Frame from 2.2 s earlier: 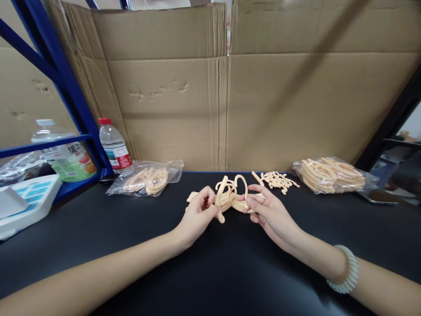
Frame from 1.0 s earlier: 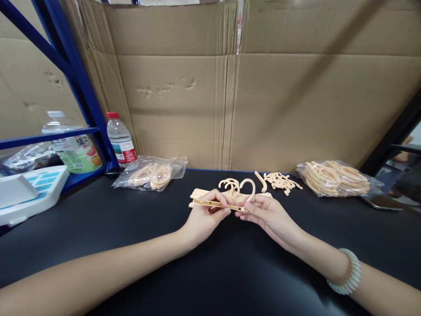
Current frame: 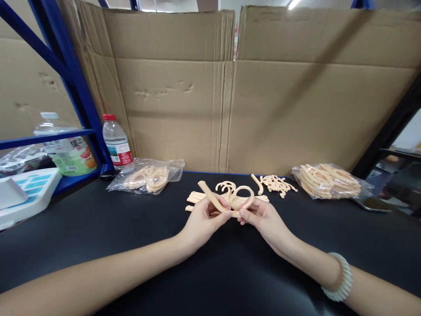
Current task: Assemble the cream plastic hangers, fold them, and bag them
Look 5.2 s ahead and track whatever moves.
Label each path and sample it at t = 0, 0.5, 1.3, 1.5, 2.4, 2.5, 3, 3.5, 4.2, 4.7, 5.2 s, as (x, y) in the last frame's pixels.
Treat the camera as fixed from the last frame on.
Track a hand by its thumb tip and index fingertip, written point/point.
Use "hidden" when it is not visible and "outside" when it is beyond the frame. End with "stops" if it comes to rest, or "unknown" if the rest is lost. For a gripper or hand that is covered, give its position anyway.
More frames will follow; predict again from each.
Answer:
cream plastic hanger: (221, 207) (226, 207) (226, 204) (226, 204) (222, 203) (222, 204) (232, 215) (233, 217) (231, 204) (231, 197) (231, 215)
cream hanger hook: (249, 191) (243, 188) (237, 182) (236, 181) (231, 187) (227, 188) hidden hidden (231, 180) (232, 174) hidden
cream curved hanger arm: (258, 183) (258, 183) (258, 172) (257, 186) (254, 180) (257, 181) (248, 194) (243, 196) (258, 197) (251, 199) (251, 221)
left hand: (235, 213)/(227, 208) (240, 214)/(234, 208) (235, 207)/(229, 203) (235, 206)/(228, 202) (233, 210)/(223, 200) (233, 210)/(223, 201) (234, 218)/(227, 206) (233, 222)/(227, 209) (233, 206)/(224, 201) (203, 191)/(203, 186) (202, 217)/(199, 211)
right hand: (237, 209)/(243, 213) (240, 202)/(237, 200) (265, 175)/(261, 174) (264, 178)/(260, 178) (250, 197)/(249, 195) (250, 199)/(248, 197) (237, 213)/(237, 208) (235, 220)/(237, 215) (246, 204)/(249, 196) (259, 199)/(262, 197) (264, 220)/(267, 214)

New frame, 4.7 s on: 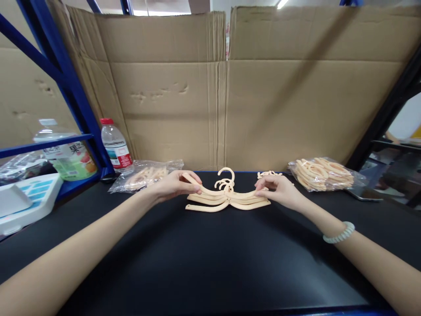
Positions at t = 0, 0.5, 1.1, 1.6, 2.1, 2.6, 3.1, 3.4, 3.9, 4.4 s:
cream plastic hanger: (229, 193) (229, 210) (229, 207) (228, 204) (227, 187) stops
cream curved hanger arm: (247, 194) (247, 214) hidden hidden hidden hidden hidden hidden hidden hidden
stack of cream hangers: (228, 198) (228, 198) (228, 198) (229, 196) (227, 182) stops
left hand: (202, 188)/(201, 184) (202, 213)/(198, 208) (204, 210)/(205, 211) (239, 233)/(224, 199) (236, 212)/(221, 184) (227, 198)/(216, 177) (223, 195)/(217, 180) (220, 193)/(217, 184) (218, 192)/(216, 182) (214, 194)/(217, 185)
right hand: (255, 193)/(258, 192) (261, 213)/(264, 207) (261, 210)/(261, 203) (238, 214)/(239, 193) (234, 195)/(236, 180) unknown

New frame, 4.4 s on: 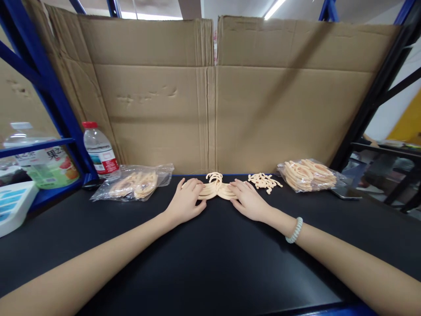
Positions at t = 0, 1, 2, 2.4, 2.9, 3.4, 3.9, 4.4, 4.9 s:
small cream hanger end piece: hidden hidden hidden hidden (258, 183) (254, 177) (269, 188) (266, 190) (264, 192)
left hand: (205, 199)/(208, 190) (197, 209)/(203, 198) (200, 208)/(205, 198) (199, 209)/(206, 199) (199, 208)/(206, 201) (200, 207)/(209, 204) (198, 201)/(205, 199) stops
right hand: (233, 199)/(228, 188) (238, 195)/(237, 196) (262, 187)/(258, 188) (266, 170)/(263, 171) (269, 175)/(265, 174) (263, 187)/(262, 185) (258, 193)/(261, 194) (257, 193)/(258, 198) (256, 198)/(260, 202)

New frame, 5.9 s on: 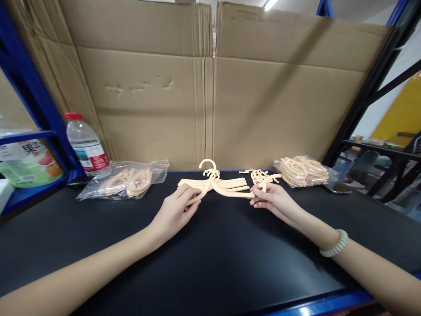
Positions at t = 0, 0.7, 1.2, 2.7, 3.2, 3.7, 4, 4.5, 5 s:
cream plastic hanger: (212, 186) (210, 202) (214, 206) stops
small cream hanger end piece: (263, 187) (265, 201) (267, 207) stops
left hand: (198, 200)/(203, 196) (186, 210)/(188, 212) (192, 211)/(192, 216) unknown
right hand: (253, 191)/(253, 191) (267, 200)/(262, 199) (269, 208)/(270, 206) (263, 206)/(272, 207) (262, 207)/(272, 207) (272, 180)/(274, 183) (267, 180)/(264, 180) (266, 185)/(260, 187) (267, 187)/(257, 188)

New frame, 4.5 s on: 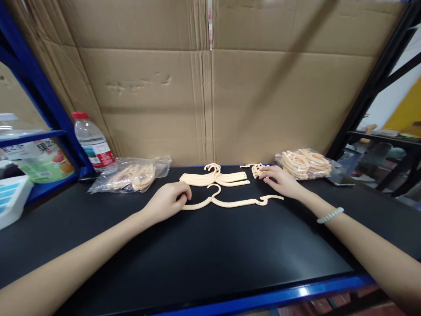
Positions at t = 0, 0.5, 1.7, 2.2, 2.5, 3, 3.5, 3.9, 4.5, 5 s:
small cream hanger end piece: hidden hidden (263, 170) (258, 163) (270, 162) (273, 166) (271, 171) (271, 171) (269, 171) (269, 175)
left hand: (183, 196)/(189, 202) (193, 195)/(197, 189) (190, 192)/(195, 190) (189, 190)/(191, 187) (192, 188)/(192, 185) stops
right hand: (265, 179)/(259, 181) (267, 181)/(257, 182) (267, 166)/(265, 167) (268, 172)/(270, 161) (263, 178)/(264, 169) (263, 175)/(265, 174) (263, 176)/(263, 179) (261, 176)/(262, 179) (259, 177)/(260, 181) (257, 179)/(262, 183)

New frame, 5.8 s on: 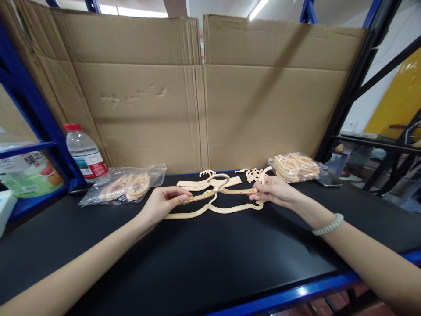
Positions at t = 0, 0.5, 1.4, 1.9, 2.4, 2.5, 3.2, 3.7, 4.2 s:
cream plastic hanger: (218, 189) (216, 183) (208, 181) (207, 200) (209, 206) stops
small cream hanger end piece: (262, 177) (264, 173) (260, 174) (263, 195) (261, 205) stops
left hand: (191, 197)/(191, 197) (192, 198)/(191, 197) (187, 201)/(189, 202) (178, 210)/(174, 215) (179, 217)/(177, 225) (180, 218)/(178, 224) (174, 218)/(176, 219) (174, 212)/(177, 217) (183, 216)/(190, 209)
right hand: (250, 186)/(256, 188) (249, 184)/(255, 186) (255, 173)/(253, 177) (265, 192)/(260, 190) (261, 205)/(261, 204) (262, 205)/(261, 204) (262, 205)/(258, 200) (263, 204)/(262, 203) (261, 200)/(256, 197)

